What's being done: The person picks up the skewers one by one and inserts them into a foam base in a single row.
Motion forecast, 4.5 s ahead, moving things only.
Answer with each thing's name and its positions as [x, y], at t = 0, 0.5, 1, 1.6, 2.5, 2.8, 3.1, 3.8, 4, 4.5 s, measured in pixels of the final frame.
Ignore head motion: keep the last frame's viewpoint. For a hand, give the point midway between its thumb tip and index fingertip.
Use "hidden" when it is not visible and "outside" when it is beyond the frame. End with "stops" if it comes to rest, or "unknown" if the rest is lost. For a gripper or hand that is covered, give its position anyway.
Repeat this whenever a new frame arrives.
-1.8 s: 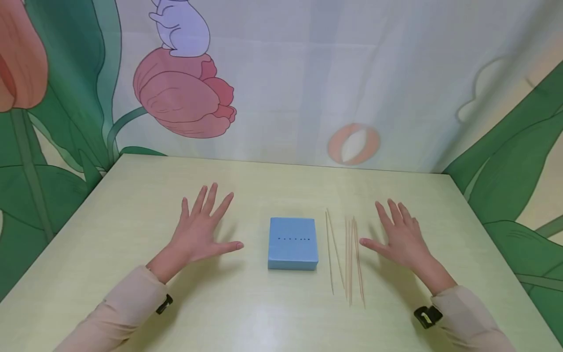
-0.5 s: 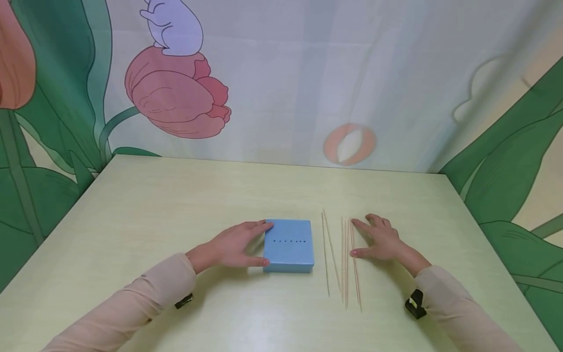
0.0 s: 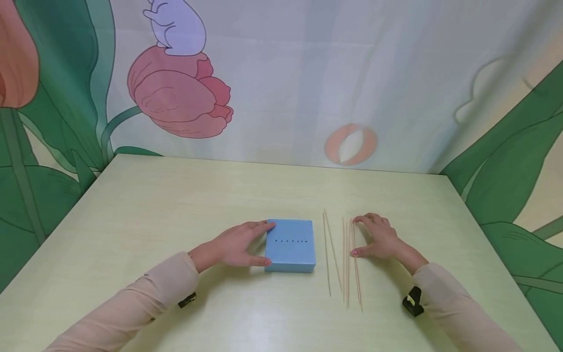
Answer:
thin bamboo skewer: [358, 266] [357, 262] [359, 260] [354, 246] [339, 211] [333, 205] [326, 200] [297, 198] [290, 201] [283, 205]
right hand: [347, 231] [349, 227] [354, 221] [347, 208] [332, 200] [326, 196] [319, 192] [294, 192] [287, 193] [280, 196]

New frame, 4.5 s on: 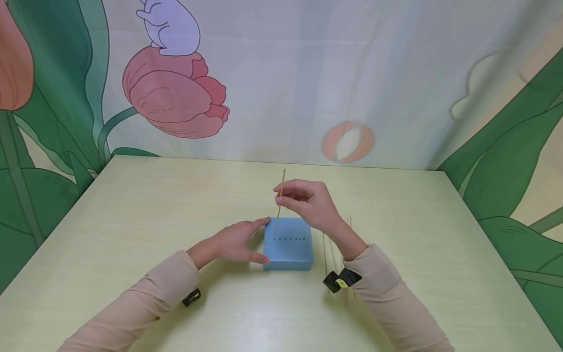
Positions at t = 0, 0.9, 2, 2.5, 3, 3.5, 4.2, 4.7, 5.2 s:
thin bamboo skewer: [352, 257] [352, 257] [352, 257] [352, 257] [352, 257] [353, 257] [355, 255] [361, 248] [360, 243]
right hand: [276, 195] [272, 207] [323, 217] [338, 226] [345, 222] [345, 225] [348, 223] [356, 213] [356, 205]

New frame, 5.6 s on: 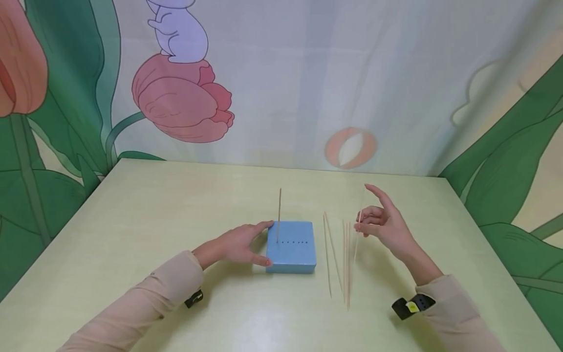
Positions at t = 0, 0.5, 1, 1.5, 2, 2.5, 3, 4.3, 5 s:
thin bamboo skewer: [358, 233] [346, 219] [330, 212] [314, 203] [297, 202] [288, 206] [285, 210] stops
right hand: [353, 201] [339, 199] [323, 205] [307, 200] [292, 198] [284, 199] [281, 205] [318, 218] [341, 224]

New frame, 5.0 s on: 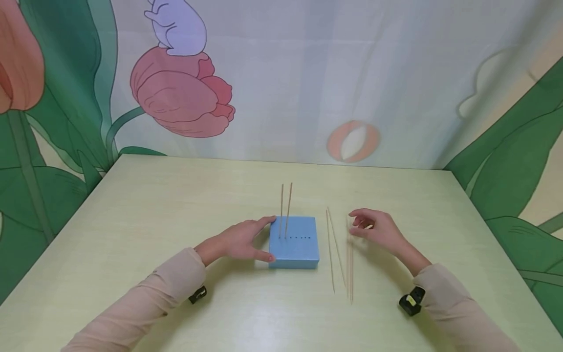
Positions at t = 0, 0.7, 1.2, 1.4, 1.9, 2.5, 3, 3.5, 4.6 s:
thin bamboo skewer: [352, 258] [352, 258] [353, 259] [353, 257] [354, 252] [350, 241] [342, 209] [324, 200] [297, 200]
right hand: [344, 220] [347, 227] [347, 227] [348, 227] [350, 218] [345, 208] [339, 189] [318, 191] [292, 195]

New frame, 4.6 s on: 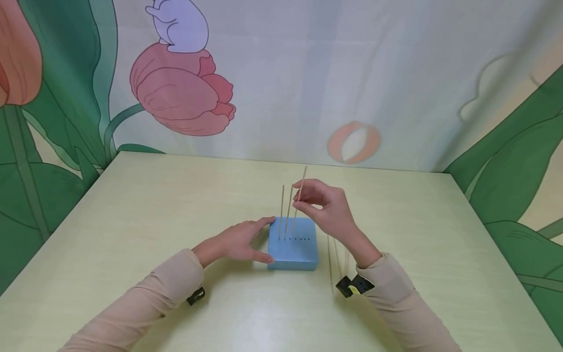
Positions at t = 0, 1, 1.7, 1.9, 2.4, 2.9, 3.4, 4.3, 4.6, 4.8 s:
thin bamboo skewer: [347, 260] [347, 260] [347, 260] [347, 260] [347, 260] [347, 260] [347, 260] [350, 257] [354, 251] [355, 250]
right hand: [293, 196] [288, 208] [316, 216] [326, 218] [344, 223] [346, 230] [343, 232] [346, 228] [350, 220] [351, 218]

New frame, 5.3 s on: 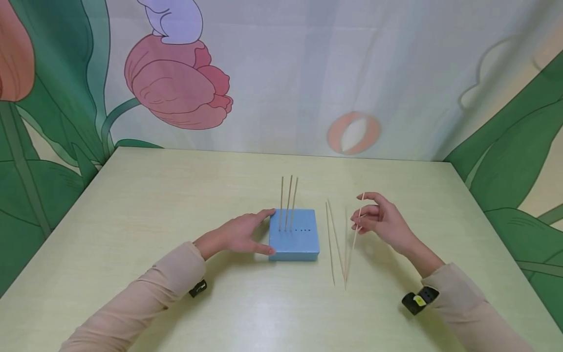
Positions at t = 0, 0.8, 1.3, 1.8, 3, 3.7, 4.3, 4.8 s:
thin bamboo skewer: [355, 235] [350, 206] [348, 194] [332, 186] [307, 192] [303, 196] [299, 201] [300, 204]
right hand: [350, 205] [341, 200] [340, 187] [325, 181] [303, 188] [298, 191] [295, 197] [295, 201]

